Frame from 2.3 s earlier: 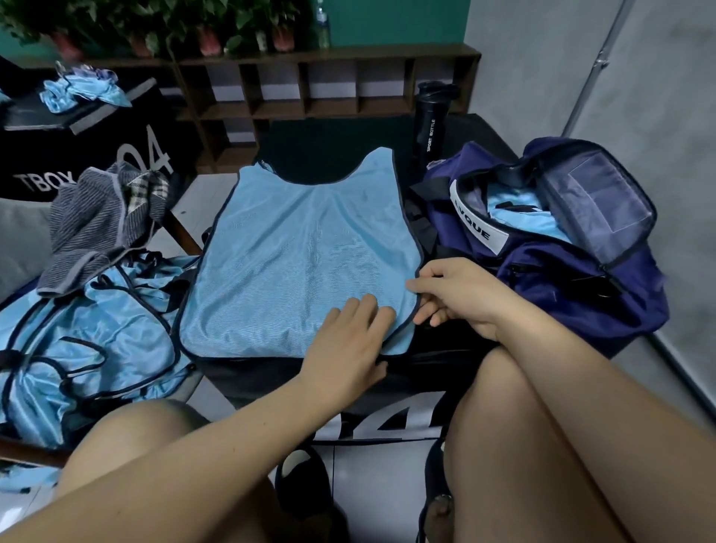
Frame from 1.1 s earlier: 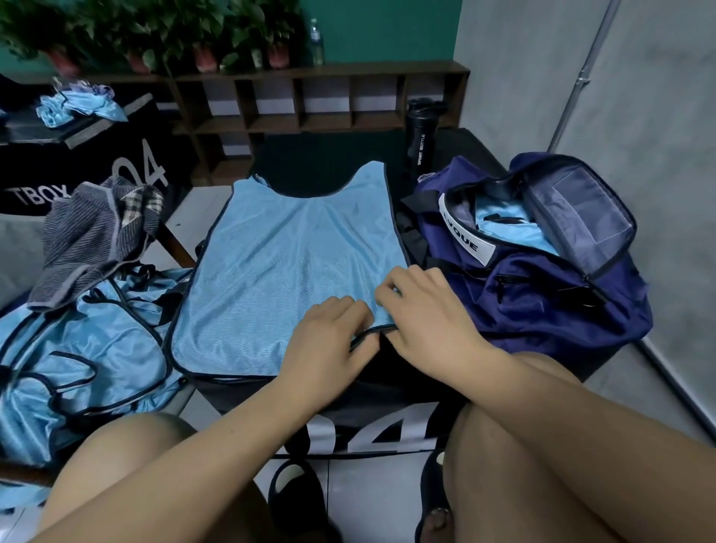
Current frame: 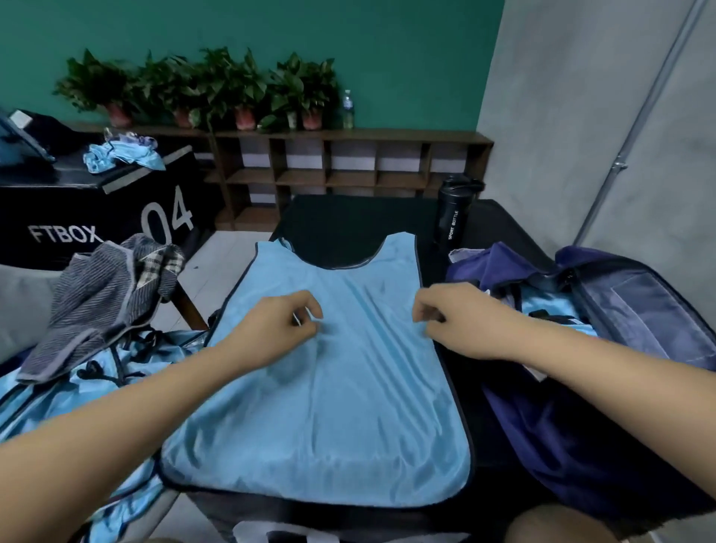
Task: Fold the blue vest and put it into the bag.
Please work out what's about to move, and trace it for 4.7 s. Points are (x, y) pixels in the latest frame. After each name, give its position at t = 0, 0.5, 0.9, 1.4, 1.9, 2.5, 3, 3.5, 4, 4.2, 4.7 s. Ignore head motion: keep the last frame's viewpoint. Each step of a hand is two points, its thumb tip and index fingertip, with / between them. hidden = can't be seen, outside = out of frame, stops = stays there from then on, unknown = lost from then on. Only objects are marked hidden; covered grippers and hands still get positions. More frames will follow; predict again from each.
light blue vest with black trim: (324, 375) (324, 375) (325, 360) (323, 358) (321, 365) (323, 381) (321, 387) (322, 384) (325, 386) stops
left hand: (313, 325)/(316, 322) (271, 245)/(271, 251) (271, 242)/(269, 234) (277, 248)/(271, 242) (280, 224)/(246, 235) (226, 279)/(204, 284) (205, 462)/(191, 457) (211, 523)/(205, 499) (212, 362)/(200, 367) (217, 346)/(202, 354) (217, 351)/(191, 363)
right hand: (432, 325)/(420, 323) (420, 245)/(421, 249) (411, 239)/(410, 229) (411, 249)/(412, 243) (397, 238)/(403, 234) (422, 305)/(418, 305) (440, 480)/(419, 475) (435, 514)/(425, 506) (441, 374)/(454, 376) (433, 352)/(453, 361) (443, 359)/(455, 352)

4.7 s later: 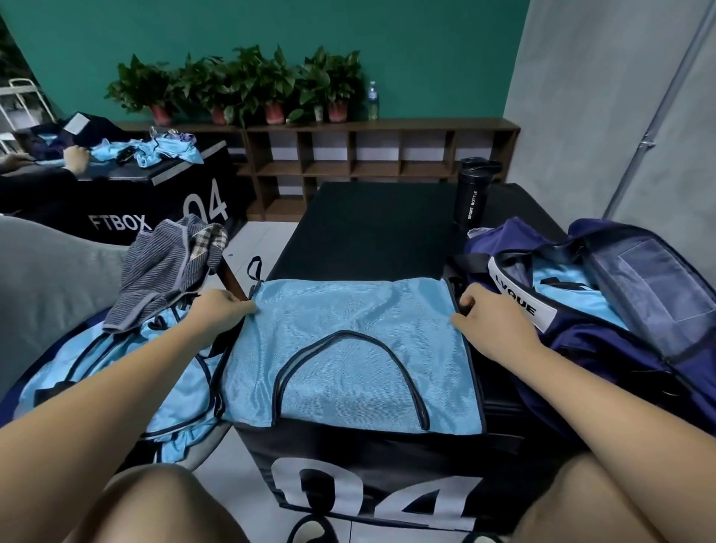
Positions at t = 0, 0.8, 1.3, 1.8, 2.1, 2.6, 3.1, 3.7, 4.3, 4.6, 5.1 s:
light blue vest with black trim: (351, 354) (343, 347) (359, 336) (372, 320) (374, 318) (363, 319) (354, 308) (354, 311) (364, 339) (365, 368) (359, 367)
left hand: (259, 310)/(238, 319) (287, 273)/(279, 278) (330, 253)/(324, 252) (380, 247)/(375, 242) (385, 246)/(378, 237) (385, 305)/(381, 300) (389, 382)/(372, 367) (325, 398)/(328, 371) (321, 344)/(312, 342) (321, 332)/(310, 330) (308, 316)/(303, 312)
right hand: (456, 317)/(467, 310) (421, 361)/(411, 322) (451, 351)/(443, 344) (410, 385)/(412, 379) (407, 388)/(409, 379) (422, 382)/(422, 367) (414, 368)/(417, 358) (439, 364)/(430, 350) (443, 340)/(431, 318) (433, 329)/(429, 306) (427, 299)/(436, 286)

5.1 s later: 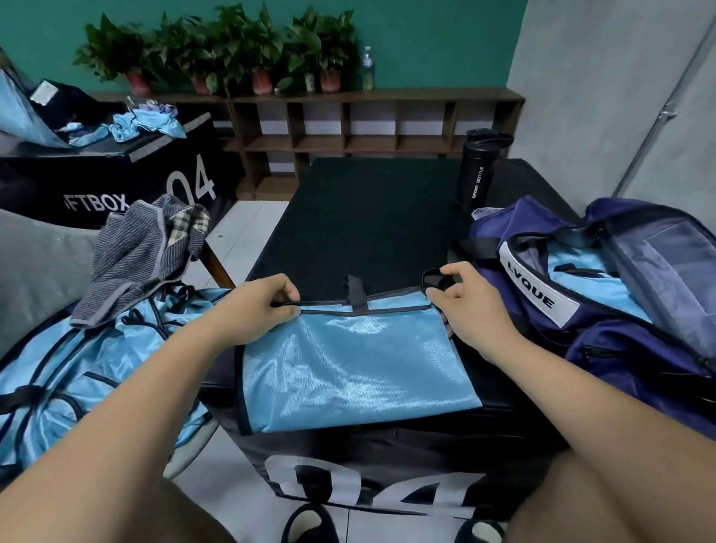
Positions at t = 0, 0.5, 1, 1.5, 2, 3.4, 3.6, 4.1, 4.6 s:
light blue vest with black trim: (356, 364) (349, 366) (355, 365) (359, 333) (353, 331) (387, 322) stops
left hand: (298, 308)/(293, 304) (297, 293)/(290, 286) (338, 348)/(342, 323) (295, 311)/(278, 299) (286, 310)/(266, 317) (410, 327)/(415, 300) (381, 353)/(387, 331) (361, 385)/(361, 364) (362, 331)/(353, 332)
right hand: (431, 289)/(440, 274) (396, 346)/(392, 342) (391, 346)/(376, 305) (410, 323)/(407, 283) (408, 321)/(404, 280) (427, 310)/(418, 288) (406, 345)/(394, 330) (392, 395)/(387, 349) (408, 344)/(415, 336)

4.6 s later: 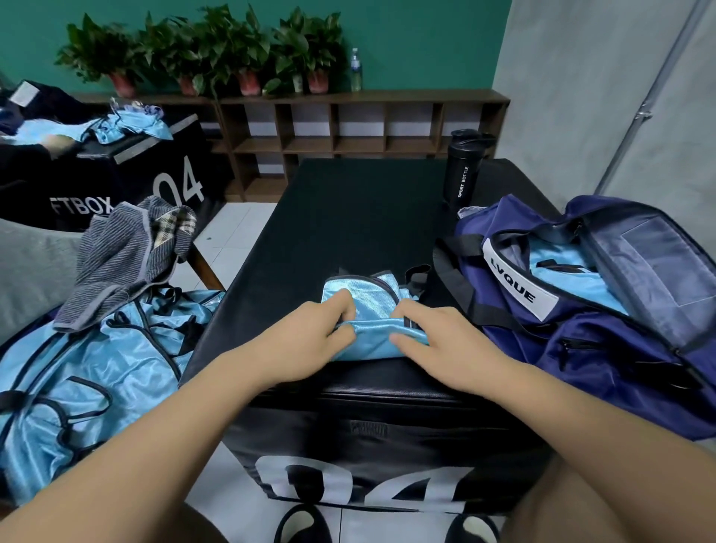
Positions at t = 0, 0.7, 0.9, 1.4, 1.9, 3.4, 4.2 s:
light blue vest with black trim: (371, 318) (381, 333) (380, 335) (380, 333) (491, 292) (650, 310) (646, 341)
navy purple duffel bag: (583, 307) (583, 307) (583, 307) (583, 307) (583, 307) (626, 324) (665, 310)
left hand: (349, 328)/(340, 329) (349, 302)/(343, 310) (346, 304)/(337, 314) (359, 300)/(342, 301) (463, 226)/(450, 223) (563, 356)/(577, 342) (605, 323)/(592, 315)
right hand: (395, 340)/(401, 333) (406, 295)/(411, 305) (408, 301)/(418, 309) (418, 308)/(426, 293) (469, 274)/(466, 236) (633, 305)/(598, 271) (590, 334)/(578, 311)

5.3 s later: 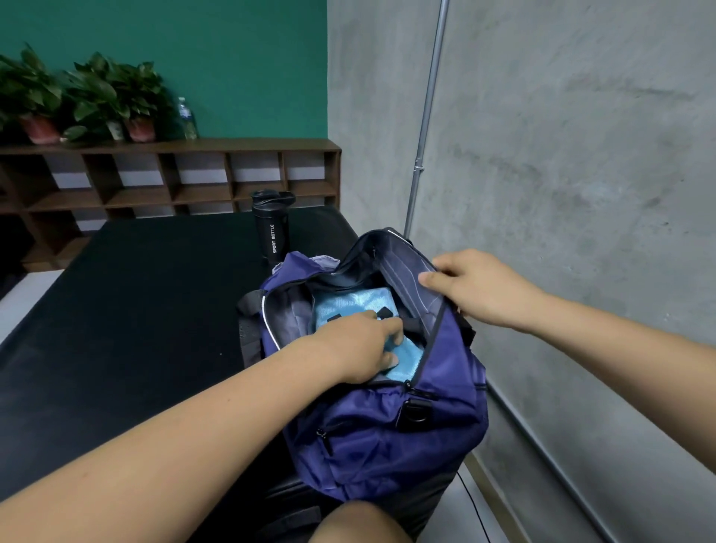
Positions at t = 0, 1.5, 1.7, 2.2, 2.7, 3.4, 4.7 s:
light blue vest with black trim: (375, 330) (358, 305) stops
navy purple duffel bag: (375, 375) (362, 335) stops
left hand: (397, 358)/(397, 343) outside/(7, 447) outside outside outside outside unknown
right hand: (420, 275)/(455, 289) (74, 432)/(73, 420) (50, 466)/(49, 453) (49, 471)/(52, 457) (50, 477)/(51, 460) (49, 485)/(47, 467) unknown

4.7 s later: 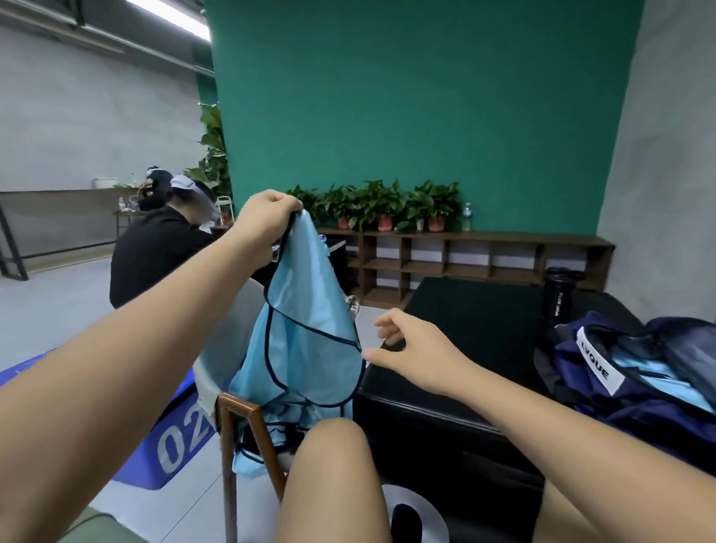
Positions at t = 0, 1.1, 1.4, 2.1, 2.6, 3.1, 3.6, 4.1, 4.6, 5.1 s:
light blue vest with black trim: (304, 330) (434, 331) (455, 366) (483, 394) (520, 414) (485, 431) (460, 438) (512, 424) (468, 445) (479, 445)
left hand: (300, 206)/(297, 211) (379, 215)/(376, 214) (416, 215)/(413, 212) (427, 338)/(429, 338) (480, 381)/(485, 377) (436, 320)/(423, 324) (468, 305)/(451, 306) (415, 308)/(397, 307) (455, 290)/(449, 288) (460, 305)/(443, 310)
right hand: (365, 352)/(375, 327) (513, 175)/(502, 182) (463, 240)/(458, 233) (494, 221)/(480, 226) (527, 228)/(517, 234) (548, 295)/(540, 288) (467, 309)/(471, 310) (550, 277)/(546, 282) (490, 334)/(483, 335) (486, 272)/(492, 290)

